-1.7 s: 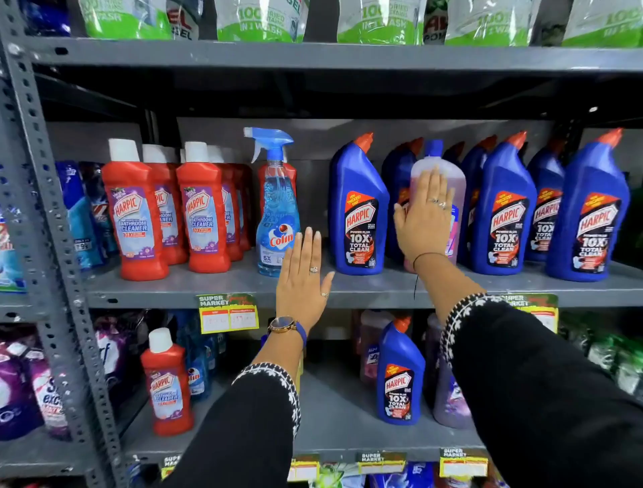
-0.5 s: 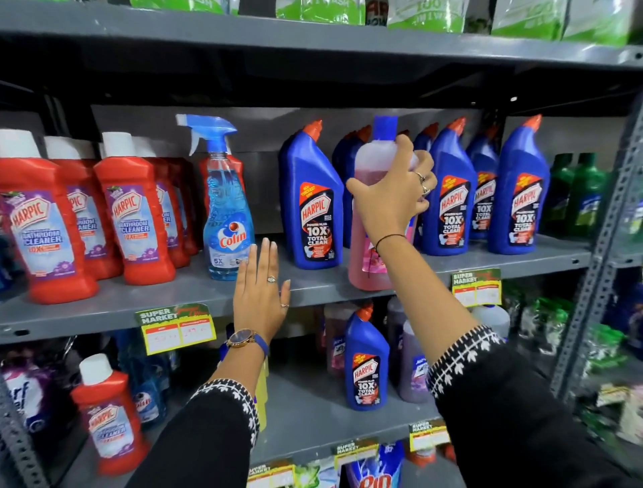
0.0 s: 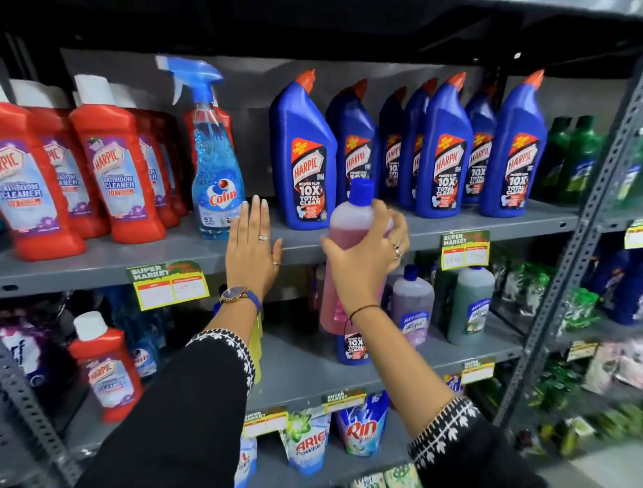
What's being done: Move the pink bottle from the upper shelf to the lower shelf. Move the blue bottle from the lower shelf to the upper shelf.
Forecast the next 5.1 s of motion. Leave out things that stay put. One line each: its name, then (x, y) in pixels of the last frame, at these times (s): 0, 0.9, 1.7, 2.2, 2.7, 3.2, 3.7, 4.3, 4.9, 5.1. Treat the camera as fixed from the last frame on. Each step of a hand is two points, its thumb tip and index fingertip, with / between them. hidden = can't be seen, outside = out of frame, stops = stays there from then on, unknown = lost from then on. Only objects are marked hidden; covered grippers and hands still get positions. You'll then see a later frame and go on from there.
pink Lizol bottle with blue cap: (354, 262) (313, 332) (303, 321) stops
blue Harpic bottle with orange cap: (354, 337) (354, 337) (354, 337) (346, 308) (346, 313) (349, 322) (366, 271) (377, 178) (366, 150) (366, 151)
right hand: (324, 237)/(370, 201) (293, 322)/(321, 299) (282, 311)/(311, 290) (324, 289)/(367, 271) (330, 302)/(362, 285) (333, 308)/(367, 288) (342, 245)/(386, 214) (348, 147)/(392, 112) (343, 124)/(385, 87) (335, 163)/(404, 126)

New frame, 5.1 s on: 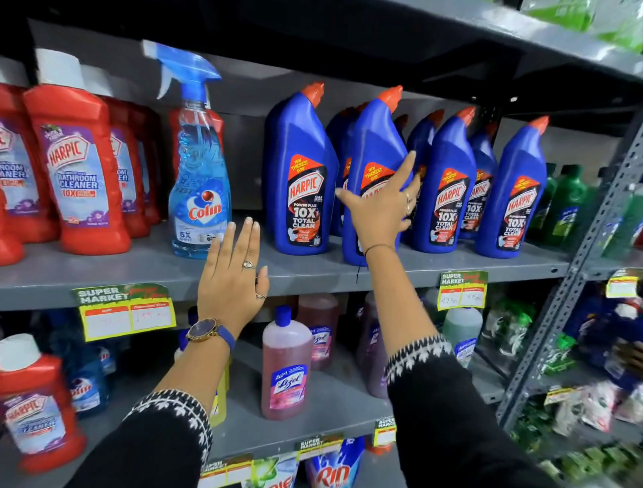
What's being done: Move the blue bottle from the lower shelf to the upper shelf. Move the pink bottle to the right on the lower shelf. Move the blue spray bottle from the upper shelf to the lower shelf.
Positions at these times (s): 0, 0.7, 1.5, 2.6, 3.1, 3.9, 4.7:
pink Lizol bottle with blue cap: (286, 365) (286, 365) (286, 365) (329, 351) (332, 353) (326, 357) (326, 357)
blue Harpic bottle with orange cap: (373, 181) (386, 180) (377, 183) stops
left hand: (260, 261)/(251, 223) (259, 262)/(250, 224) (258, 262)/(250, 223) (256, 262)/(250, 224) (258, 266)/(247, 228) outside outside
right hand: (336, 189)/(413, 159) (347, 210)/(417, 179) (248, 357)/(304, 320) (307, 343)/(346, 317) (310, 386)/(349, 343) (190, 317)/(235, 284) (161, 216)/(209, 206)

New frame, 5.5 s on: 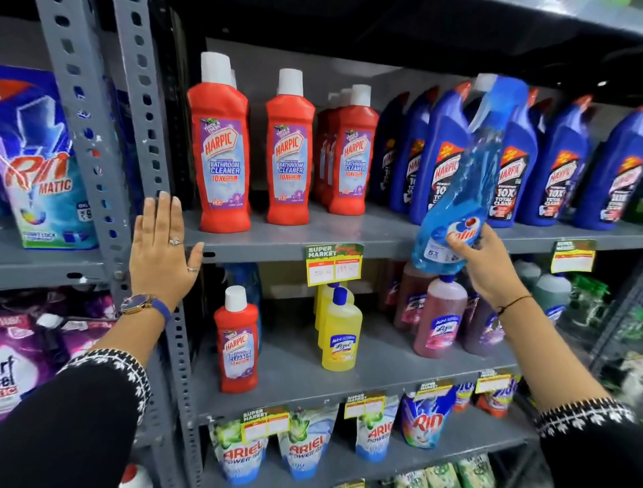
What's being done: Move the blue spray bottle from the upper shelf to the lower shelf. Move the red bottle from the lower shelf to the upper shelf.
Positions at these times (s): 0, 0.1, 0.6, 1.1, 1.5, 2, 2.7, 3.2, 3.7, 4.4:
blue Colin spray bottle: (465, 184) (457, 221) (378, 349) (311, 332) (284, 325) stops
red Harpic bottle with white cap: (237, 341) (237, 341) (237, 341) (237, 341) (237, 341) (237, 341) (237, 341) (238, 337) (252, 346) (368, 215)
right hand: (448, 234)/(450, 223) (444, 268)/(448, 255) (367, 382)/(378, 364) (308, 364)/(318, 345) (283, 357)/(293, 338) (281, 355)/(292, 336) (242, 375)/(260, 359) (228, 359)/(244, 337) (245, 371)/(258, 344) (360, 235)/(368, 223)

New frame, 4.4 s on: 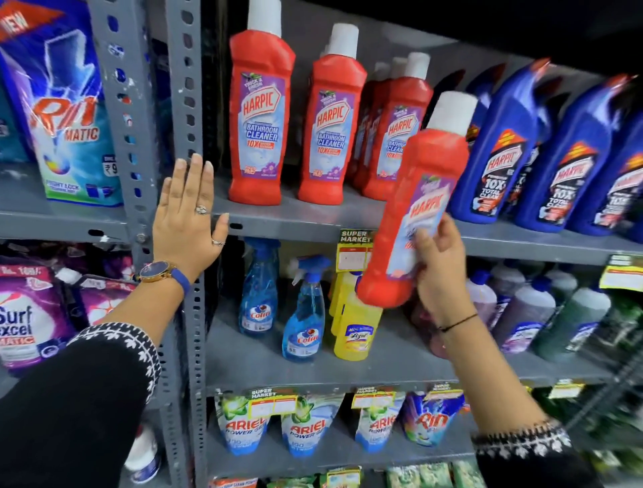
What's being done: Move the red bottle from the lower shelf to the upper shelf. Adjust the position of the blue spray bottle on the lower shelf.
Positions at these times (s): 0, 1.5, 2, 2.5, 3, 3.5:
blue Colin spray bottle: (305, 312) (305, 312) (305, 312) (305, 312) (306, 313) (254, 314)
red Harpic bottle with white cap: (418, 203) (417, 136) (414, 135) stops
right hand: (406, 224)/(413, 212) (398, 183)/(402, 164) (390, 188)/(397, 168) (304, 312)/(319, 299) (300, 339)/(312, 317) (249, 342)/(262, 320)

